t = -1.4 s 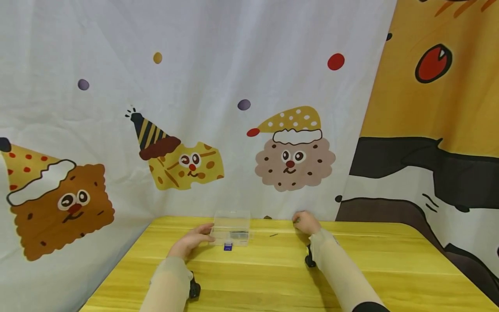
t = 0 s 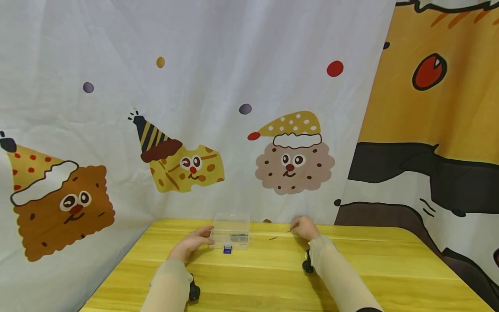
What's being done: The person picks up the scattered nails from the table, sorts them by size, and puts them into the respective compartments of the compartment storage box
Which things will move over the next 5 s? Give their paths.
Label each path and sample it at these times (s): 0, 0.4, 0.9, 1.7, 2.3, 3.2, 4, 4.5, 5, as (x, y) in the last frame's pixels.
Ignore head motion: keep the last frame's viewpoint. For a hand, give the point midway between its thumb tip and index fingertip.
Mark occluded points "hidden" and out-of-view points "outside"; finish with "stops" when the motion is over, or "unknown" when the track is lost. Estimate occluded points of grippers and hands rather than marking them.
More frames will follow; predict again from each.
small dark metal nail: (290, 230) (289, 231) (293, 222) (283, 217) (266, 225) (252, 233) (244, 235) hidden hidden
right hand: (293, 231) (293, 233) (294, 225) (282, 220) (266, 228) (253, 235) (247, 240) (254, 235) (273, 232)

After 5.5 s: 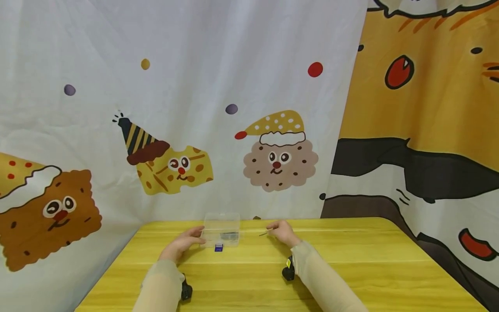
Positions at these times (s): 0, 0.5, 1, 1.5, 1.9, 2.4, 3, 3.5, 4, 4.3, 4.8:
small dark metal nail: (270, 230) (268, 231) (268, 231) (268, 231) (267, 230) (267, 225) (260, 219) (256, 216) (251, 217) (249, 218) (243, 221)
right hand: (269, 231) (267, 234) (267, 235) (267, 236) (267, 234) (268, 228) (262, 222) (258, 217) (253, 218) (250, 219) (245, 223)

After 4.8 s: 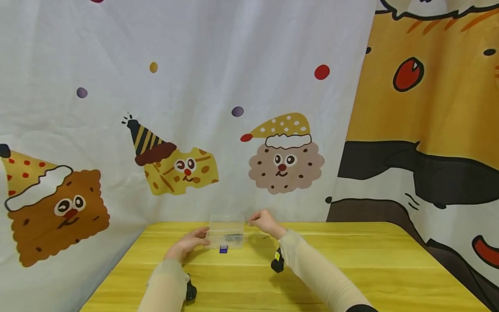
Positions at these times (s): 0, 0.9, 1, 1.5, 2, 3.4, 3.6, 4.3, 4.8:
small dark metal nail: (248, 223) (239, 234) (239, 235) hidden hidden hidden hidden hidden hidden
small dark metal nail: (266, 237) (266, 237) (266, 237) (266, 237) (266, 237) (268, 236) (267, 236) (269, 235) (270, 223)
right hand: (250, 225) (241, 238) (240, 239) (251, 230) (271, 231) (270, 238) (269, 238) (269, 238) (272, 228)

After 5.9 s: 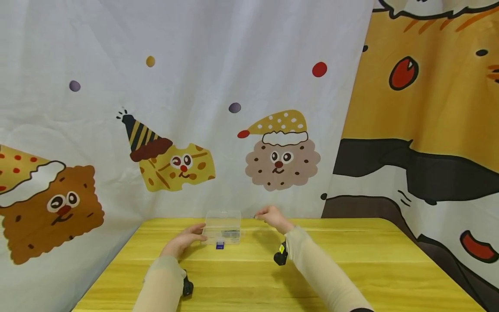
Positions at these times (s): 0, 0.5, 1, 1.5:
small dark metal nail: (254, 217) (244, 224) (238, 229) (233, 232)
right hand: (256, 218) (247, 226) (240, 232) (235, 235)

